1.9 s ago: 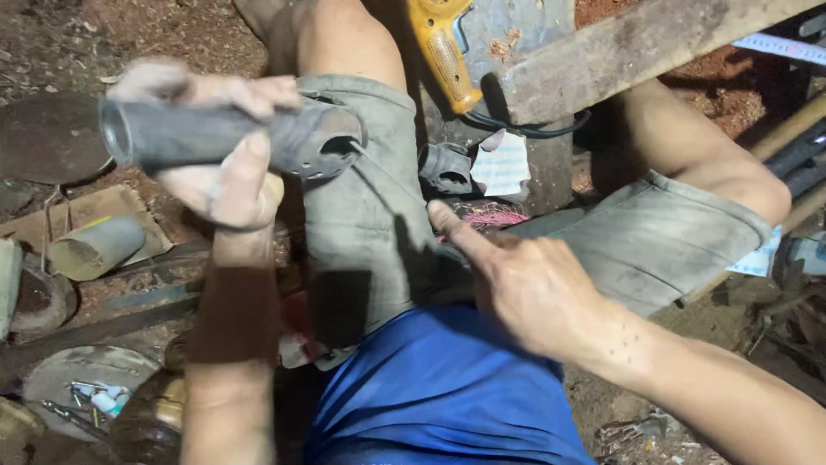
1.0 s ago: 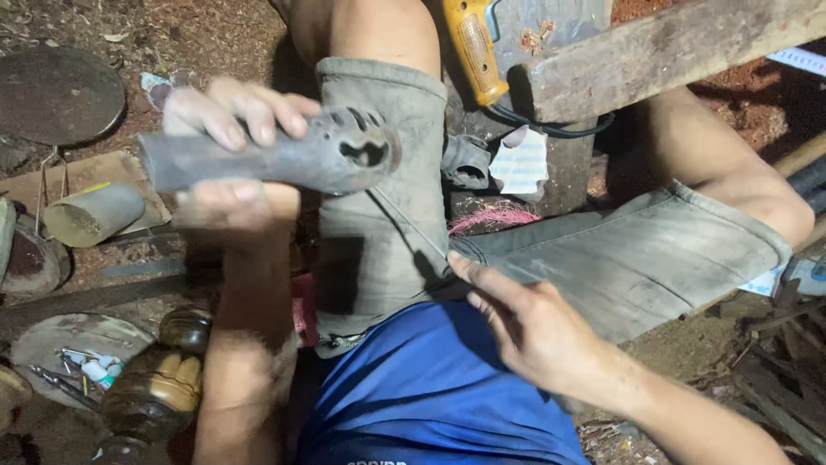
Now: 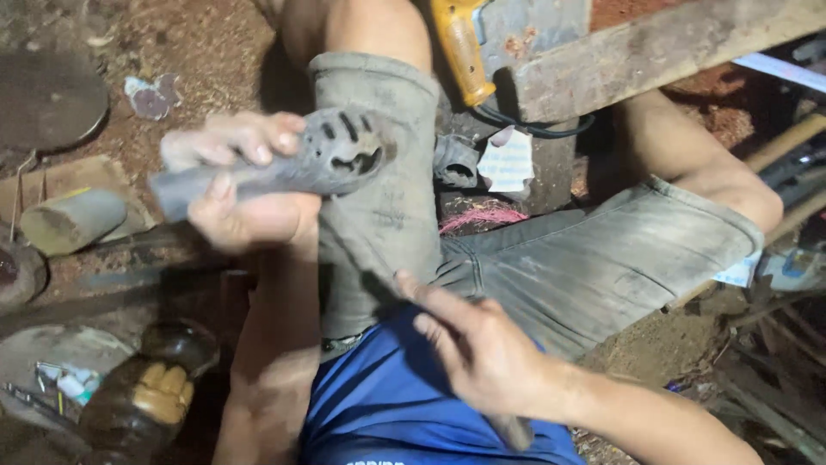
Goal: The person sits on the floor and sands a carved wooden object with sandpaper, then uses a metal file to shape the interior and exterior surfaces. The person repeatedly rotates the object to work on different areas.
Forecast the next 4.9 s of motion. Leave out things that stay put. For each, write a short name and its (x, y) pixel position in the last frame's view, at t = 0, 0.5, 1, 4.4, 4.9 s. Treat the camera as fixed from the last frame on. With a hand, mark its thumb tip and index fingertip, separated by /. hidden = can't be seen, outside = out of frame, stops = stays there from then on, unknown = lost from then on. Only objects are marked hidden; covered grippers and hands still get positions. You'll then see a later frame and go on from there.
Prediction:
carved hollow dark wooden piece: (281, 168) (278, 169) (283, 165) (349, 112) (340, 121)
thin metal file with wooden handle: (403, 291) (476, 296) (437, 281) (446, 212) (448, 248)
left hand: (224, 181)/(223, 152) (203, 192)/(201, 145) (232, 183)/(225, 167) (418, 29)/(414, 55) unknown
right hand: (435, 316)/(415, 272) (524, 353)/(492, 298) (469, 315)/(444, 271) (509, 300)/(462, 217) (535, 320)/(489, 238)

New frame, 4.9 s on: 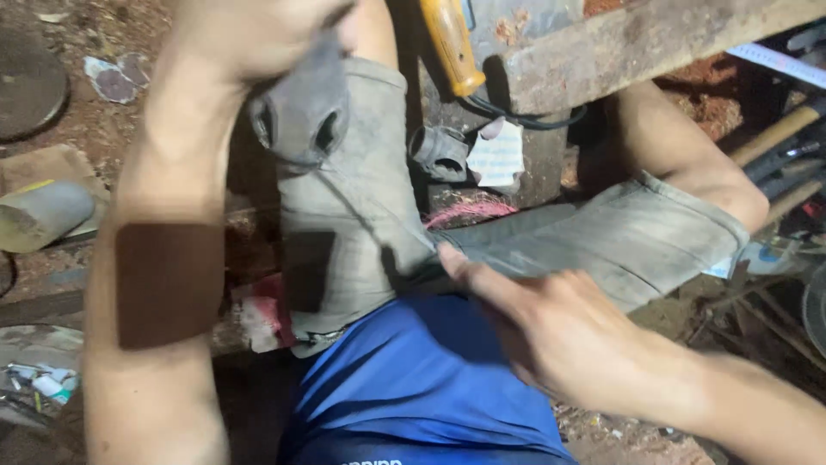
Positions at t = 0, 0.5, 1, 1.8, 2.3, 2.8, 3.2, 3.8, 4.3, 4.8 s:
carved hollow dark wooden piece: (321, 118) (309, 133) (292, 155) (260, 116) (232, 117) (288, 168) (286, 168) (192, 146) (275, 139) (307, 132)
thin metal file with wooden handle: (435, 248) (455, 266) (426, 269) (442, 215) (487, 278) (414, 255) (403, 246) (503, 259) (471, 291) (462, 288)
right hand: (524, 319)/(477, 238) (513, 328)/(474, 273) (485, 333)/(437, 266) (499, 299)/(451, 229) (566, 352)/(513, 283) (507, 337)/(465, 249) (489, 338)/(447, 250) (563, 339)/(532, 286) (500, 329)/(478, 287) (490, 329)/(471, 286)

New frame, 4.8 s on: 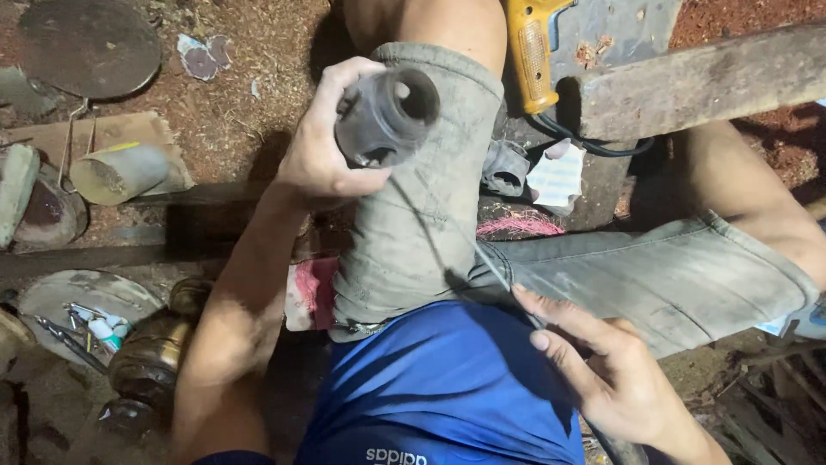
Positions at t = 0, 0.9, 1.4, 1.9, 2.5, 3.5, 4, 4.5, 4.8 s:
carved hollow dark wooden piece: (379, 119) (390, 128) (394, 124) (373, 111) (345, 104) (360, 133) (361, 125) (419, 139) (422, 144)
thin metal file with wooden handle: (512, 294) (484, 224) (483, 227) (481, 224) (517, 287) (490, 280) (502, 267) (527, 258) (505, 263)
left hand: (385, 169)/(377, 68) (404, 160)/(382, 86) (402, 157)/(384, 73) (380, 152)/(369, 73) (359, 154)/(348, 66) (387, 174)/(358, 82) (388, 166)/(361, 78) (428, 169)/(403, 77) (425, 174)/(410, 77)
right hand: (537, 340)/(522, 293) (520, 291)/(501, 244) (510, 283)/(498, 241) (525, 292)/(500, 229) (559, 346)/(532, 289) (516, 312)/(486, 265) (531, 298)/(505, 264) (552, 293)/(521, 244) (554, 321)/(522, 260)

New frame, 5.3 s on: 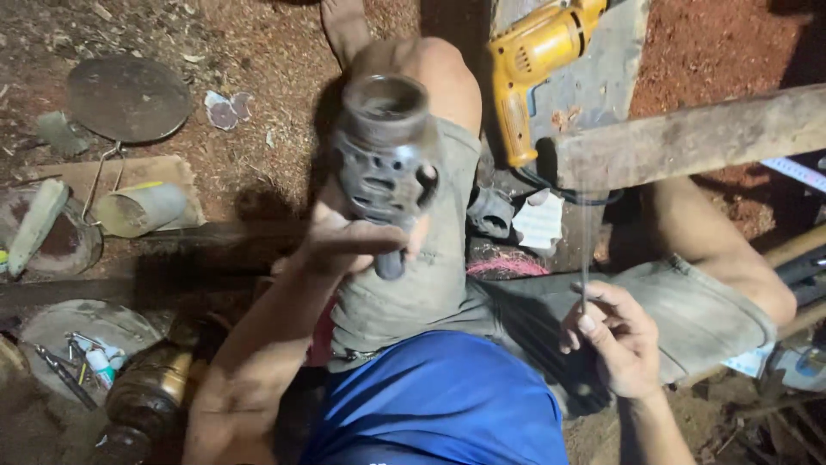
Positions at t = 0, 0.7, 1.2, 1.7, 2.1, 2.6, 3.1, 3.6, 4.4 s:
carved hollow dark wooden piece: (385, 174) (490, 215) (495, 226) (493, 217) (495, 220) (474, 243) (433, 202) (434, 197) (467, 228)
thin metal file with wooden handle: (586, 258) (560, 220) (559, 235) (543, 232) (510, 249) (644, 271) (581, 327) (564, 318) (559, 344)
left hand: (391, 229)/(404, 151) (462, 226)/(477, 165) (463, 234)/(493, 172) (464, 214)/(488, 174) (459, 214)/(472, 172) (413, 180)/(489, 184) (379, 150)/(463, 175) (376, 129)/(462, 174) (451, 228)/(486, 203)
right hand: (583, 324)/(580, 289) (530, 286)/(511, 236) (523, 308)/(504, 246) (509, 309)/(496, 229) (510, 301)/(508, 250) (625, 294)/(652, 249) (620, 380)/(602, 335) (652, 417)/(597, 330) (604, 375)/(559, 331)

